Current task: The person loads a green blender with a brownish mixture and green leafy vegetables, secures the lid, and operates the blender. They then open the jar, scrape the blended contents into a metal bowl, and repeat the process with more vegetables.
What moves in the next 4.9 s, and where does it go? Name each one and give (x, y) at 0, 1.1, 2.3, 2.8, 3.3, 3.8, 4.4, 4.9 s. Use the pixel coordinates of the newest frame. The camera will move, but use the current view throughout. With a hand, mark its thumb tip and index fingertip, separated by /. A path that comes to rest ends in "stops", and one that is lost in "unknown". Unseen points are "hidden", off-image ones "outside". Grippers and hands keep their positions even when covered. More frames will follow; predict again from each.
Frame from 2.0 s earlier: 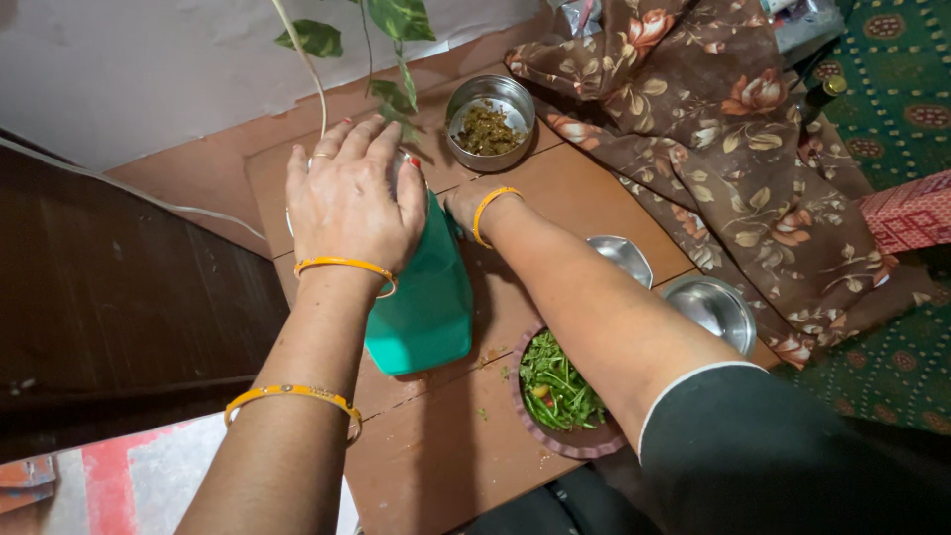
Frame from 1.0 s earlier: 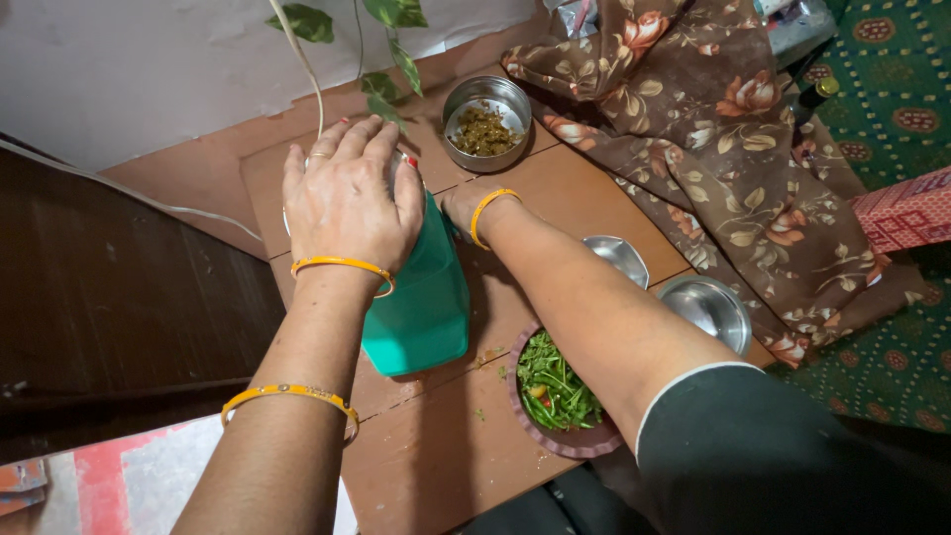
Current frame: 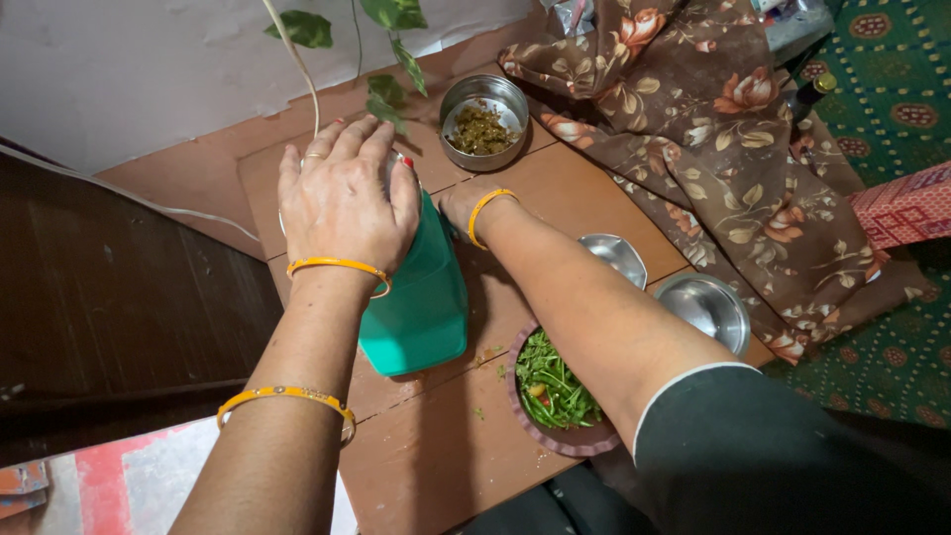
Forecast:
steel blender jar with white lid: (342, 202) (339, 203) (336, 211) (328, 216) (318, 231) (450, 449) stops
left hand: (402, 166)/(386, 126) (401, 166)/(385, 125) (271, 193)/(251, 144) (381, 303)/(323, 253) (368, 305)/(300, 241) (454, 490)/(411, 405) (463, 455)/(424, 404) (495, 456)/(422, 414)
right hand: (468, 230)/(458, 220) (463, 217)/(456, 220) (318, 148)/(331, 121) (294, 292)/(303, 140) (337, 318)/(274, 140) (437, 528)/(434, 392) (437, 511)/(424, 407) (405, 447)/(430, 397)

